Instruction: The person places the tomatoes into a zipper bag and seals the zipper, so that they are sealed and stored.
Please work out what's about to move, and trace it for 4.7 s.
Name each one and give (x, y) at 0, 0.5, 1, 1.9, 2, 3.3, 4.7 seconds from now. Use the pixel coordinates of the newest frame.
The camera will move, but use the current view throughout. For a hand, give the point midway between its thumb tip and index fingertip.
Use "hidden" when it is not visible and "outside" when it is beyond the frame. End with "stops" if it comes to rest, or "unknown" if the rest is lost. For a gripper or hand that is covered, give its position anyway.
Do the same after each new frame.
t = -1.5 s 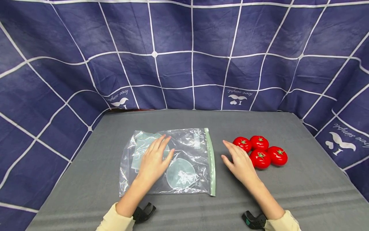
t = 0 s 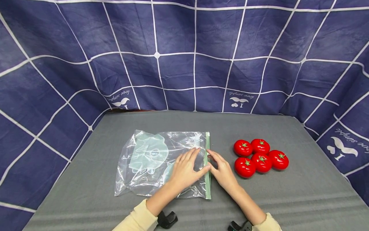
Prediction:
clear zipper bag with green seal: (164, 164) (165, 164) (164, 161) (163, 159) (164, 159) (167, 158) (167, 157)
left hand: (203, 158) (200, 156) (197, 156) (186, 153) (185, 153) (188, 159) (194, 162)
right hand: (206, 158) (199, 158) (199, 160) (198, 165) (200, 165) (203, 164) (203, 163)

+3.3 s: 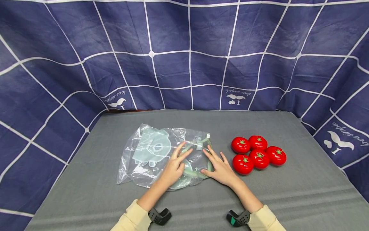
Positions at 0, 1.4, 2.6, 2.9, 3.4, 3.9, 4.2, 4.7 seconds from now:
left hand: (185, 158) (192, 161) (194, 169) (189, 168) (192, 161) (194, 163) (193, 161) (197, 164)

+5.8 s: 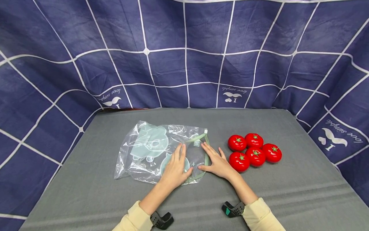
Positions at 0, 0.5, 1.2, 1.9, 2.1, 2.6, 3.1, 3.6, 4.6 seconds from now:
red tomato: (239, 162) (239, 162) (239, 162) (239, 162) (239, 162) (239, 163) (237, 165) (229, 156) (197, 142)

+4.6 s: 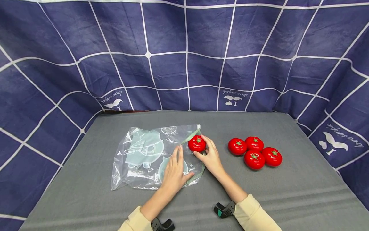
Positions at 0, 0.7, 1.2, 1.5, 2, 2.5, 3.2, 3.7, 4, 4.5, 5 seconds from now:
red tomato: (197, 144) (192, 147) (190, 145) (189, 144) (187, 144) stops
red tomato: (254, 160) (254, 160) (254, 160) (254, 160) (254, 160) (254, 160) (254, 160) (254, 159) (254, 159) (253, 158) (237, 154)
right hand: (196, 145) (189, 148) (188, 147) (187, 148) (185, 147) (193, 148) (236, 148) (255, 160) (255, 161) (254, 159) (239, 155)

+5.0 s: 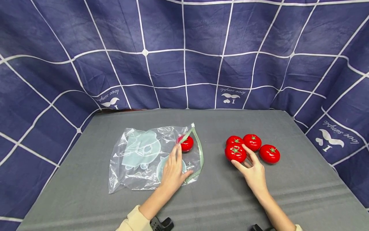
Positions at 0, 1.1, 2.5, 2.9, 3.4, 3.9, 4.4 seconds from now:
red tomato: (236, 153) (203, 143) (194, 145) (187, 146) (184, 147) stops
right hand: (237, 153) (201, 144) (191, 146) (186, 147) stops

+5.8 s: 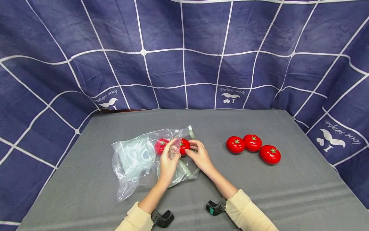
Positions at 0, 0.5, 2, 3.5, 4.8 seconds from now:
red tomato: (235, 145) (235, 145) (235, 145) (199, 147) (193, 150)
right hand: (184, 147) (181, 146) (240, 141) (198, 148) (191, 150)

